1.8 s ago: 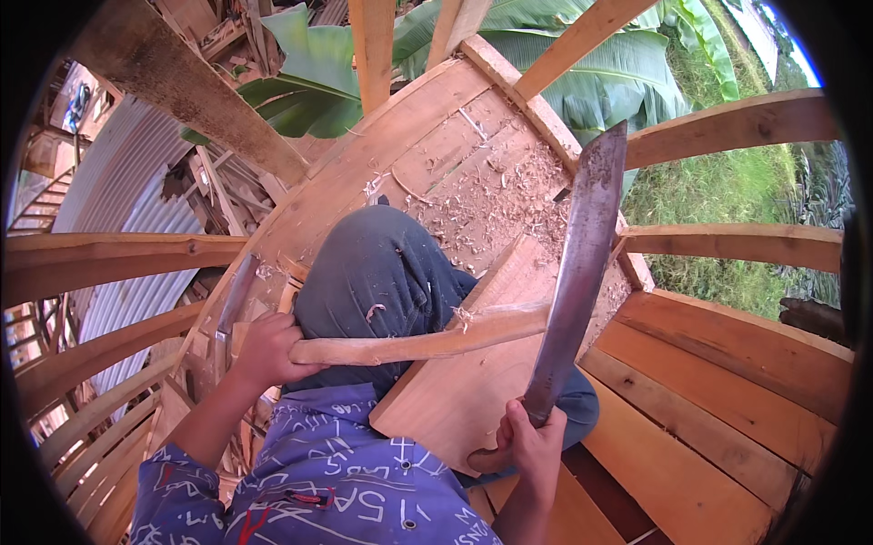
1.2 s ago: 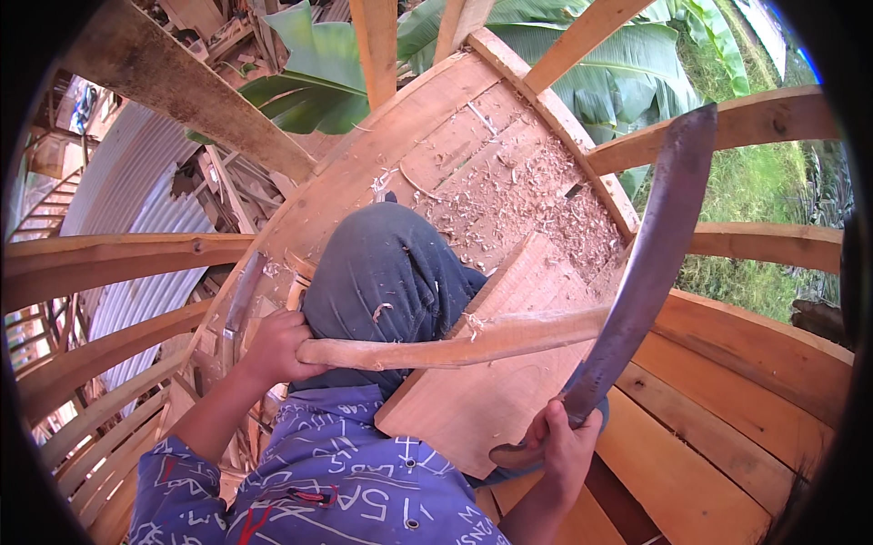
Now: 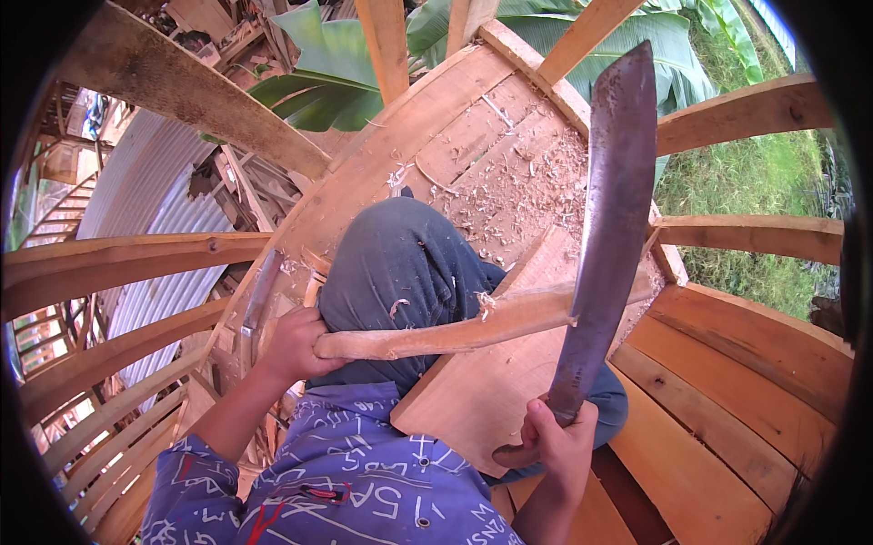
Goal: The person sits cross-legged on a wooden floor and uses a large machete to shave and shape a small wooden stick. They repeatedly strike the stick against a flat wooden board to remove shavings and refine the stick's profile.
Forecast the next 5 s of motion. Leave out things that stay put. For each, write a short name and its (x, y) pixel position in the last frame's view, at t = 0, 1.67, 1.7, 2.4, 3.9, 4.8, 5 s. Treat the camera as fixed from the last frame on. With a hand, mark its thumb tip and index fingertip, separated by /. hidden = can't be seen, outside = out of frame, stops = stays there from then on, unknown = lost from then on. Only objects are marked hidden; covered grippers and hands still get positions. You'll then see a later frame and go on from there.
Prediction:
large steel machete: (611, 252) (644, 249) (660, 254) (580, 240) (628, 251) (584, 237) (625, 236)
carved wooden stick: (477, 330) (482, 320) (482, 319) (473, 321) (471, 320) (466, 312) (463, 307)
right hand: (531, 401)/(531, 412) (557, 393)/(557, 404) (568, 388)/(567, 400) (531, 382)/(534, 395) (553, 372)/(552, 390) (536, 379)/(540, 393) (540, 376)/(541, 391)

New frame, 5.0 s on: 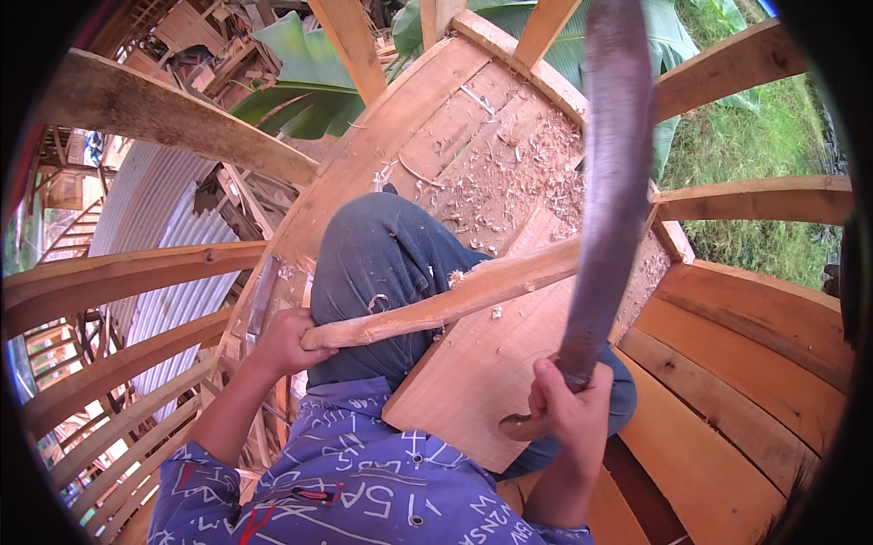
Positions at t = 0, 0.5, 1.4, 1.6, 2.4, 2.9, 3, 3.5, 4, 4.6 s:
large steel machete: (611, 211) (529, 227) (564, 217) (563, 220) (555, 243) (544, 256) (558, 253) (556, 246) (544, 239) (600, 247)
right hand: (530, 366)/(533, 381) (511, 381)/(518, 393) (524, 384)/(527, 396) (523, 384)/(528, 400) (521, 390)/(524, 408) (501, 407)/(495, 424) (514, 397)/(511, 415) (514, 388)/(515, 406) (509, 398)/(507, 416) (529, 412)/(526, 430)

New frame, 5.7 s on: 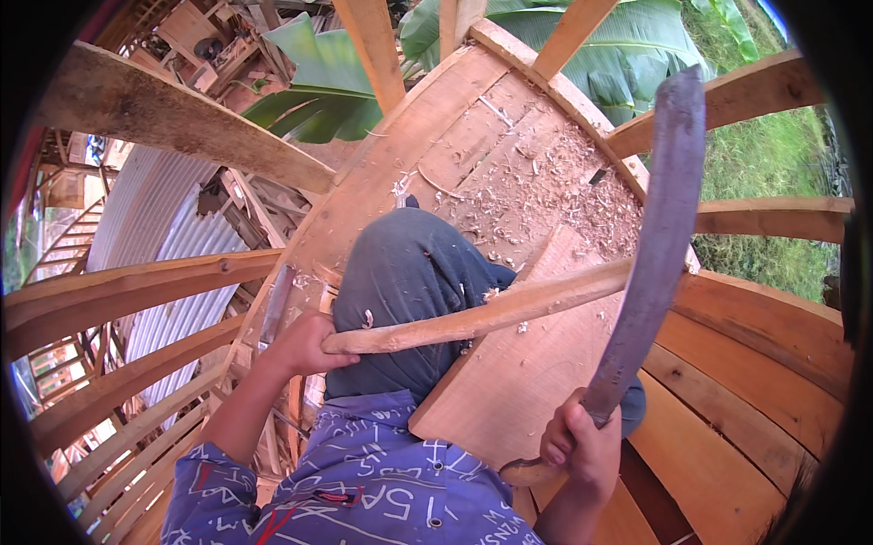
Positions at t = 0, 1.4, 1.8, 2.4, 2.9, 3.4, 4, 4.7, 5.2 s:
large steel machete: (657, 272) (599, 266) (569, 261) (584, 263) (561, 262) (563, 262) (663, 259) (589, 259) (584, 285)
left hand: (355, 363)/(332, 351) (355, 361)/(331, 348) (356, 360)/(331, 348) (355, 364)/(331, 350) (354, 362)/(330, 349) (355, 361)/(328, 348) (359, 360)/(330, 349) (374, 352)/(335, 346) (369, 354)/(331, 346)
right hand: (576, 403)/(572, 426) (548, 420)/(541, 435) (522, 417)/(523, 435) (539, 423)/(533, 437) (520, 419)/(523, 438) (521, 413)/(523, 429) (575, 407)/(573, 427) (544, 399)/(538, 408) (546, 415)/(532, 432)

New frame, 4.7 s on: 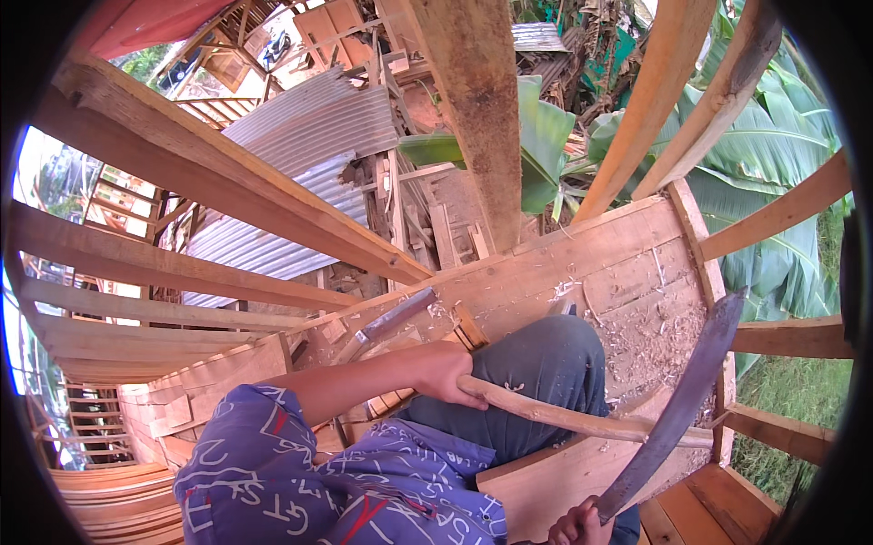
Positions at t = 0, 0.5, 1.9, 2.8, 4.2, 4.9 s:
large steel machete: (678, 416) (665, 432) (658, 418) (649, 414) (652, 418) (649, 423)
carved wooden stick: (587, 424) (581, 417) (571, 418) (572, 415) (566, 412) (564, 413)
left hand: (481, 408)/(444, 383) (473, 407)/(439, 381) (464, 403)/(434, 378) stops
right hand: (597, 503)/(582, 509) (593, 514)/(568, 525) (581, 500)/(563, 511) (568, 498)/(559, 514) (568, 494)/(550, 503) (564, 500)/(543, 507)

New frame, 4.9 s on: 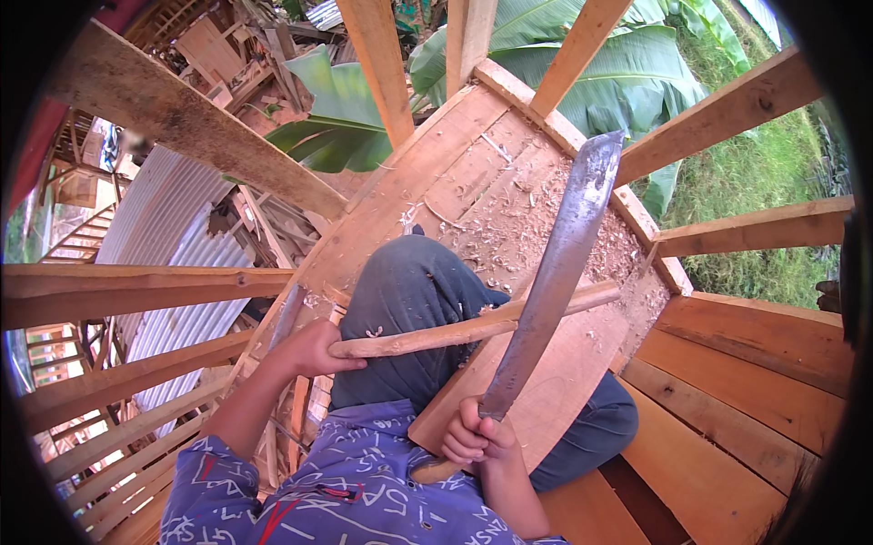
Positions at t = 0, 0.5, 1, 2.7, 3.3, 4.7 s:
large steel machete: (546, 300) (559, 307) (528, 299) (629, 307) (640, 334) (678, 310)
carved wooden stick: (472, 330) (473, 329) (472, 335) (532, 343) (567, 310) (561, 358)
left hand: (363, 367)/(333, 359) (360, 366)/(333, 359) (351, 365)/(338, 353) (402, 394)/(381, 377) (403, 373)/(391, 355) (394, 421)/(385, 405)
right hand: (493, 418)/(484, 432) (513, 431)/(510, 447) (493, 428)/(495, 440) (536, 423)/(545, 428) (550, 453)/(558, 457) (636, 457)/(638, 466)

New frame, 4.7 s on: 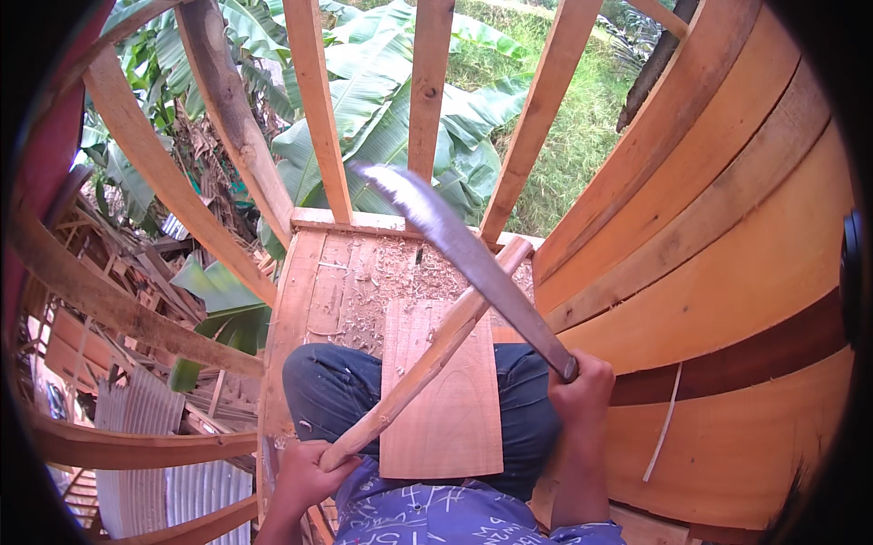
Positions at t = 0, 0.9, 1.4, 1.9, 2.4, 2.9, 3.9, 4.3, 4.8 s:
large steel machete: (473, 262) (452, 312) (448, 295) (427, 316) (405, 330) (414, 297) (401, 350) (397, 331) (410, 313)
carved wooden stick: (434, 354) (454, 326) (466, 325) (463, 328) (454, 316) (447, 321) (437, 308) (443, 305) (456, 303)
left hand: (356, 463)/(346, 458) (379, 433)/(360, 433) (391, 437)/(373, 439) (392, 442)/(378, 443) (384, 446)/(372, 444) (383, 447)/(362, 453) (376, 441)/(374, 441) (379, 436)/(360, 440) (376, 433)/(362, 429)
right hand: (551, 367)/(562, 371) (545, 341)/(555, 352) (545, 347)/(554, 353) (546, 347)/(554, 352) (532, 340)/(541, 340) (536, 335)/(546, 340) (524, 340)/(535, 342) (526, 334)/(538, 342) (541, 340)/(553, 339)

